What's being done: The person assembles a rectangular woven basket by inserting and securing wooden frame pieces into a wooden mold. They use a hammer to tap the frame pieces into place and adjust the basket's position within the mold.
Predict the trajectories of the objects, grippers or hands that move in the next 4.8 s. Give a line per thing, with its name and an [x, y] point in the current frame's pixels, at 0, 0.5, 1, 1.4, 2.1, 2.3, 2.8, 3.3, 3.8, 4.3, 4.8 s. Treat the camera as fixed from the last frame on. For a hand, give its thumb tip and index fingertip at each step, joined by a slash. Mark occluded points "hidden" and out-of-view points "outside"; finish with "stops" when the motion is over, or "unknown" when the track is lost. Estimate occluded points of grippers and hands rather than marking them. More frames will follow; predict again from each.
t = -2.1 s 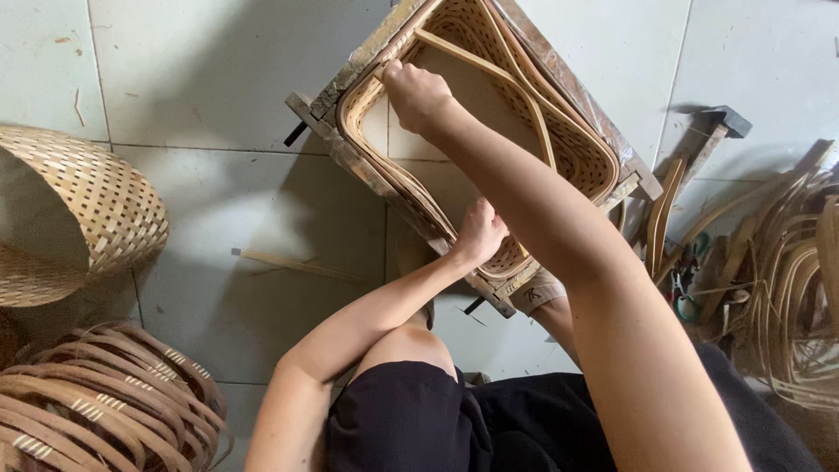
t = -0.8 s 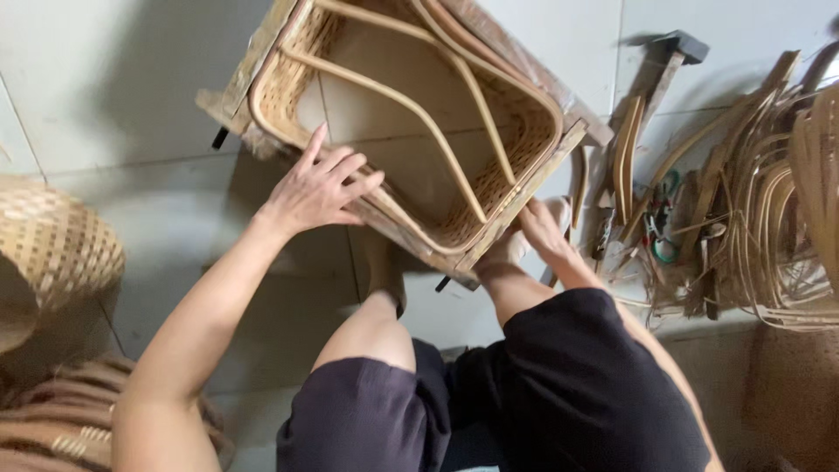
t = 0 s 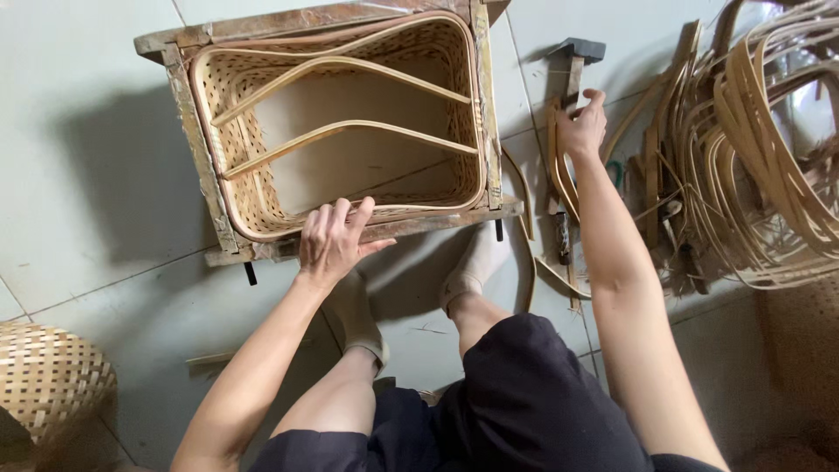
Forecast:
wooden mold with woven basket: [338, 128] [348, 129] [348, 138] [344, 136] [338, 135] [330, 133] [339, 131] [338, 133] [334, 151] stops
hammer: [572, 92] [601, 68] [567, 198] [542, 215] [574, 150] [557, 149] [576, 151] [577, 143] [561, 130] [591, 196] [539, 231]
left hand: [392, 240]/[366, 198] [419, 230]/[403, 190] [412, 231]/[406, 191] [419, 229]/[407, 192] [414, 229]/[402, 192] [416, 229]/[400, 195] [417, 231]/[403, 199] stops
right hand: [558, 111]/[587, 96] [581, 83]/[603, 73] [556, 190]/[553, 184] [534, 221]/[537, 197] [493, 165]/[453, 147] [481, 168]/[460, 149] [494, 166]/[473, 146] [489, 167]/[475, 153] [493, 158]/[460, 147] [532, 181]/[499, 155] [532, 230]/[527, 213]

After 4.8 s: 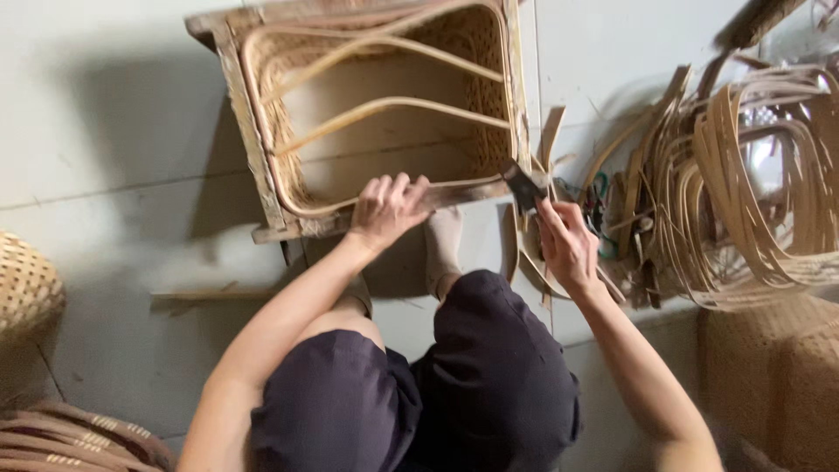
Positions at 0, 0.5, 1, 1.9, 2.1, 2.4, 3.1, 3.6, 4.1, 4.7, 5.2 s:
hammer: [551, 220] [389, 215] [376, 194] [563, 93] [610, 145] [619, 155] [556, 190] [549, 185] [558, 131] [558, 90] [554, 108]
long bamboo strip: [388, 102] [388, 102] [388, 102] [388, 102] [388, 102] [388, 102] [382, 116] [390, 129] stops
long bamboo strip: [375, 41] [375, 41] [375, 41] [375, 41] [375, 41] [375, 41] [375, 41] [375, 41] [379, 71] [381, 63] [381, 63]
left hand: [429, 206]/[425, 176] [436, 196]/[432, 178] [427, 200]/[427, 170] [428, 208]/[419, 175] [425, 209]/[418, 175] [434, 197]/[418, 158] [356, 128]/[363, 114] [352, 111]/[348, 102] [348, 75]/[333, 67] [399, 34]/[361, 3] [394, 30]/outside
right hand: [544, 218]/[544, 200] [380, 220]/[318, 209] [368, 206]/[306, 201] [488, 105]/[440, 98] [536, 150]/[486, 134] [555, 156]/[504, 128] [544, 185]/[550, 154] [540, 187]/[546, 155] [544, 127]/[549, 87] [530, 73]/[486, 59] [525, 92]/[517, 51]

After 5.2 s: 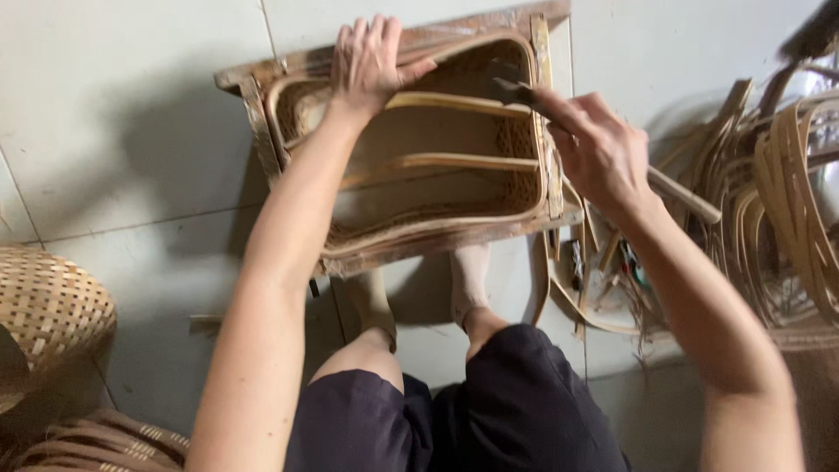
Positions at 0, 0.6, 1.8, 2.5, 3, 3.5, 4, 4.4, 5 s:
hammer: [590, 142] [646, 167] stops
short bamboo strip: hidden hidden [525, 157] [506, 145] [509, 149] [516, 141] [513, 148] [506, 125] [506, 125]
left hand: [428, 65]/[391, 29] [469, 247]/[468, 204] [472, 251]/[463, 222] [476, 254]/[459, 224] [431, 62]/[426, 52] [436, 58]/[427, 55] [433, 68]/[430, 50] [312, 85]/[310, 68] [345, 85]/[341, 83]
right hand: [559, 125]/[552, 87] [629, 169]/[654, 152] [535, 35]/[520, 46] [496, 40]/[489, 55] [489, 51]/[489, 62] [486, 69]/[487, 77] [476, 55]/[488, 54] [591, 126]/[596, 121] [666, 100]/[660, 89]

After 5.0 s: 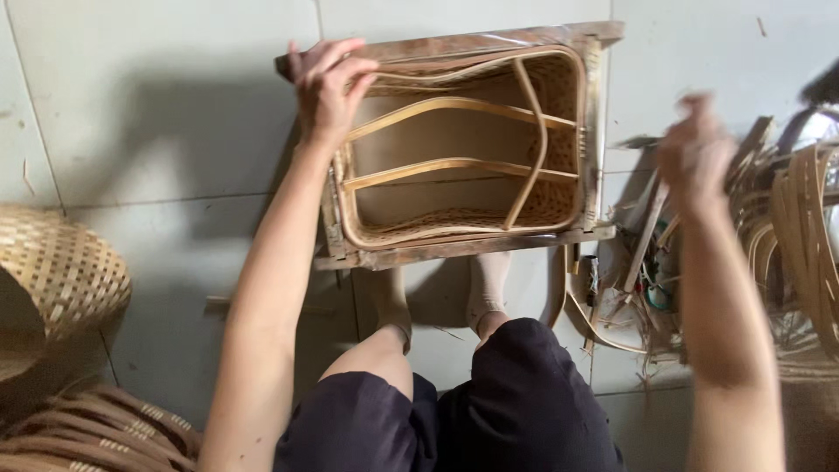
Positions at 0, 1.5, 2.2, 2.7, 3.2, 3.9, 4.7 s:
short bamboo strip: hidden [432, 152] [405, 148] stops
short bamboo strip: hidden hidden hidden hidden hidden [472, 122] [462, 139]
left hand: [375, 72]/[371, 70] [375, 56]/[367, 54] [398, 67]/[394, 59] [404, 59]/[402, 49] stops
right hand: [689, 113]/[684, 102] [397, 99]/[411, 91] [505, 116]/[492, 88] [598, 188]/[604, 180] [627, 128]/[628, 122] [488, 15]/[472, 26] [483, 52]/[468, 61]

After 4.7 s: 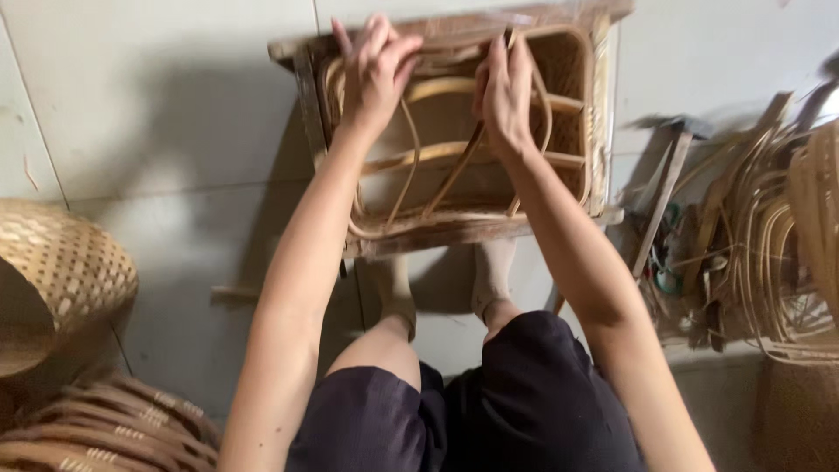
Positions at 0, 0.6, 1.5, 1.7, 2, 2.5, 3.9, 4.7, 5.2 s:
short bamboo strip: [477, 138] [455, 143] [473, 153] [474, 148] [472, 146] [469, 147] [451, 145] [440, 140] [440, 140]
left hand: [417, 61]/[417, 52] [420, 54]/[421, 45] [422, 55]/[416, 48] [423, 55]/[417, 49] [424, 54]/[417, 47] [425, 48]/[420, 42] [419, 44]/[415, 43] [426, 44]/[432, 39] [428, 34]/[435, 32]
right hand: [499, 47]/[484, 57] [448, 53]/[443, 62] [454, 84]/[463, 89] [449, 82]/[459, 87] [448, 77]/[457, 82] [447, 76]/[458, 83] [425, 76]/[438, 74] [466, 40]/[455, 6] [465, 46]/[454, 7]

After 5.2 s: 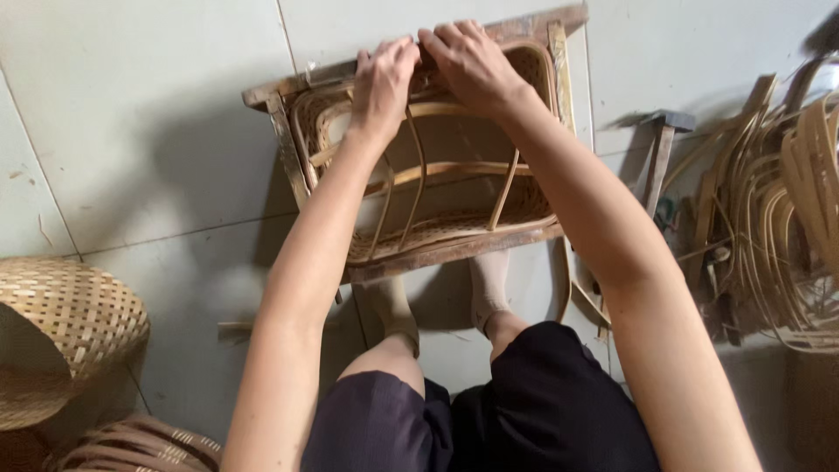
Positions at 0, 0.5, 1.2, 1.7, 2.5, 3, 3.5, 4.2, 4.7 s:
short bamboo strip: hidden hidden hidden hidden hidden hidden hidden [695, 201] [457, 158]
left hand: [404, 62]/[411, 60] [404, 56]/[412, 57] [403, 55]/[414, 52] [437, 259]/[436, 227] [415, 73]/[422, 63] [406, 61]/[408, 59] [413, 77]/[410, 69] [420, 69]/[416, 66] [421, 65]/[412, 63]
right hand: [442, 70]/[426, 35] [440, 66]/[425, 32] [433, 68]/[422, 29] [464, 262]/[449, 229] [442, 76]/[432, 31] [428, 54]/[424, 32] [642, 151]/[640, 149] [723, 148]/[723, 128] [451, 75]/[445, 81]

